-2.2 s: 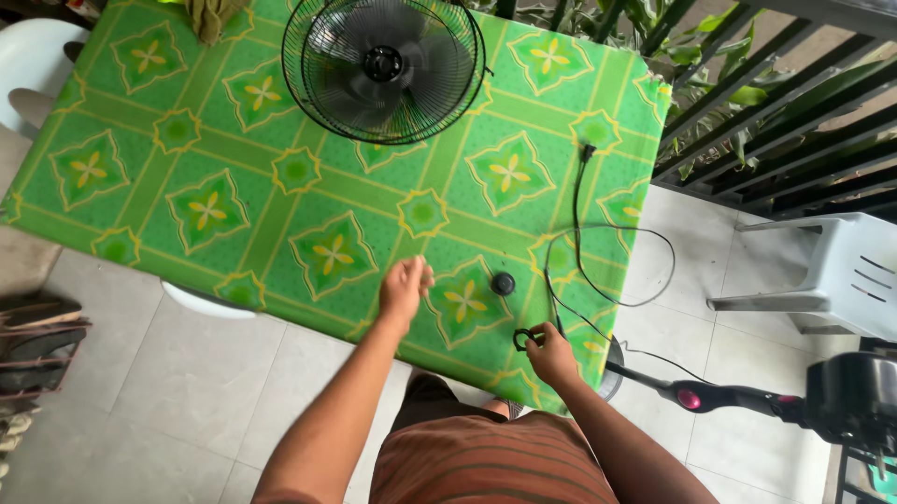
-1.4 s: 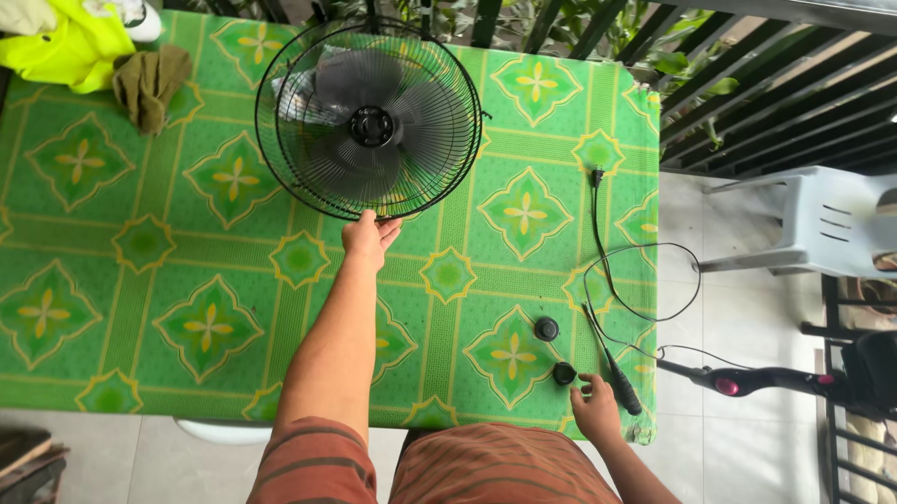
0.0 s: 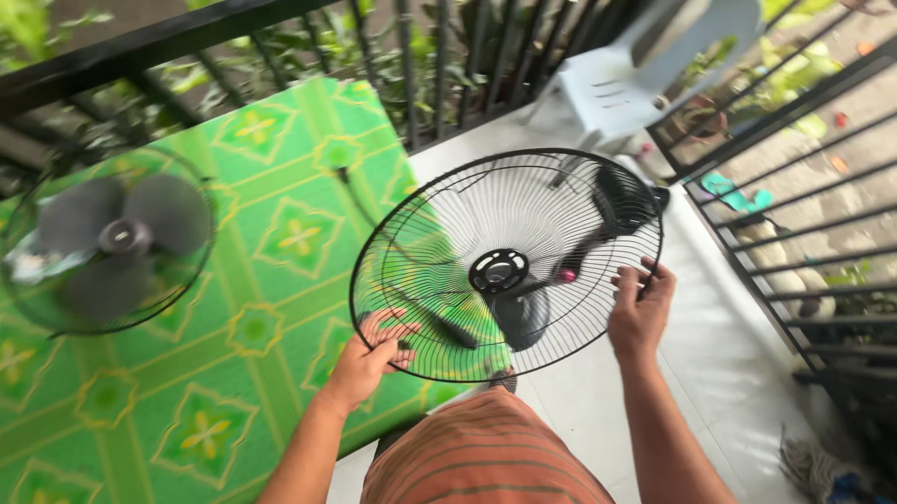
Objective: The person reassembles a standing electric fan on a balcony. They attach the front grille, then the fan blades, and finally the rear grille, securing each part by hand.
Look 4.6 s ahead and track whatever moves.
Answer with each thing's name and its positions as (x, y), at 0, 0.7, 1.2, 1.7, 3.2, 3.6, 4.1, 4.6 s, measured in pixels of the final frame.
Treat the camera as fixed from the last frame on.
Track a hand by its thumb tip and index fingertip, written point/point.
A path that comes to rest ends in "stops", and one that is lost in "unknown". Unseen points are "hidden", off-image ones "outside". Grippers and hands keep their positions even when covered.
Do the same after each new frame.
black wire rear fan grille: (502, 267) (649, 253) (663, 228) (655, 213) (649, 214) (657, 211) stops
left hand: (393, 340)/(401, 313) (538, 258)/(535, 243) (546, 240)/(545, 228) (541, 239)/(541, 226) (548, 251)/(539, 242) (552, 270)/(524, 253) (502, 312)/(502, 311) (395, 357)/(393, 362)
right hand: (627, 271)/(643, 261) (757, 290)/(747, 288) (758, 253)/(750, 251) (739, 232)/(731, 228) (739, 215)/(739, 207) (704, 271)/(716, 268) (570, 323)/(567, 324) (436, 347)/(430, 334)

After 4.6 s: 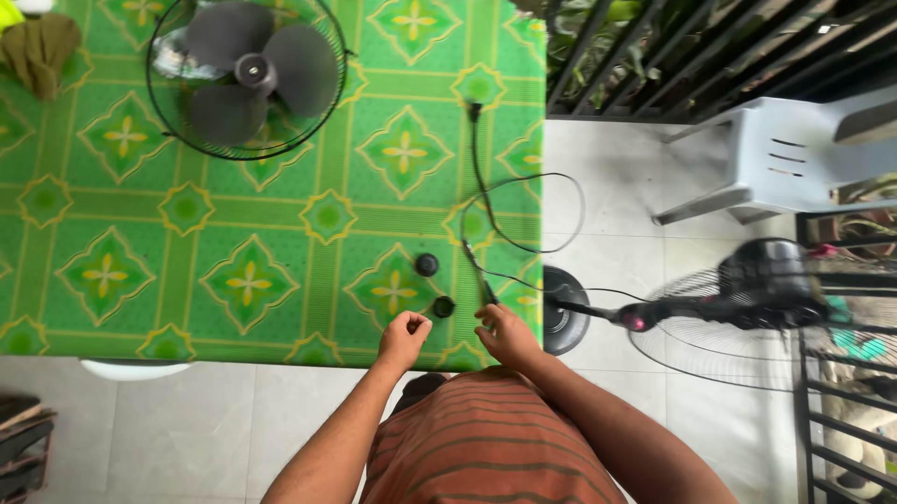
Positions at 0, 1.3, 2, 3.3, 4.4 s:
black wire rear fan grille: (764, 333) (764, 333) (764, 333) (781, 319) (781, 320)
black plastic grille lock nut: (443, 307) (558, 350) (766, 332) (747, 319) (747, 320)
left hand: (433, 316)/(429, 319) (490, 310)/(487, 316) (693, 292)/(696, 241) (706, 262)/(709, 253) (704, 269)/(708, 256)
right hand: (474, 328)/(475, 313) (549, 352)/(567, 334) (762, 337)/(814, 334) (752, 318)/(785, 326) (750, 319)/(782, 326)

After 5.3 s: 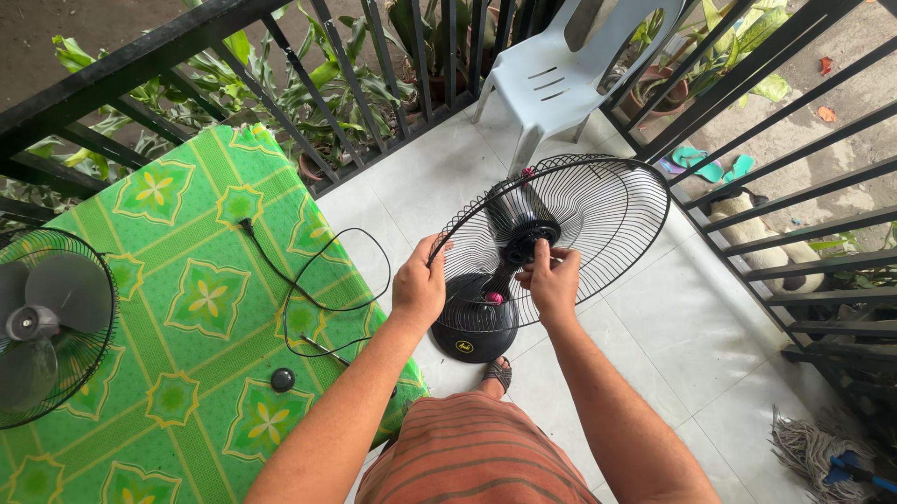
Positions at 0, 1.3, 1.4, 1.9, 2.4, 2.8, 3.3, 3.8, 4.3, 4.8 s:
right hand: (540, 240)/(546, 253) (519, 266)/(552, 241) (521, 261)/(547, 240) (528, 247)/(544, 252) (518, 251)/(547, 258) (530, 243)/(539, 262) (522, 248)/(547, 244) (515, 253)/(547, 242) (531, 239)/(538, 256) (525, 246)/(547, 250)

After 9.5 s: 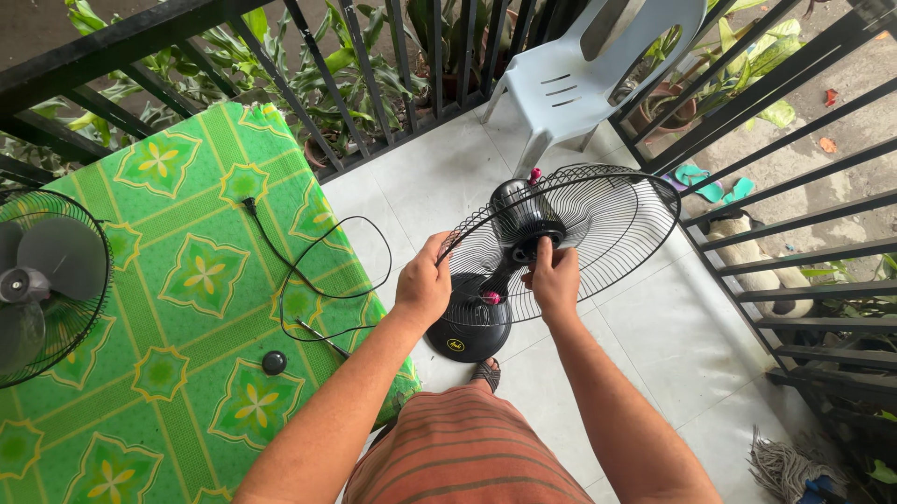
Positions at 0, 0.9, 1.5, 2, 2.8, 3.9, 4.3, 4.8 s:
right hand: (543, 238)/(547, 257) (523, 262)/(550, 238) (520, 254)/(549, 240) (529, 258)/(532, 240) (524, 251)/(548, 246) (526, 252)/(558, 246) stops

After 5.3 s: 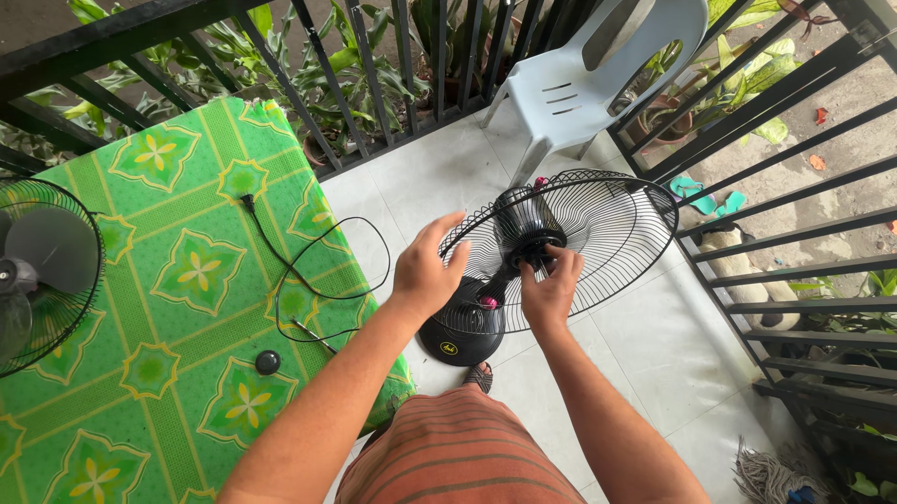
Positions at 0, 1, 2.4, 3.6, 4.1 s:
left hand: (466, 244)/(460, 214) (466, 227)/(479, 208) (466, 223)/(474, 211) stops

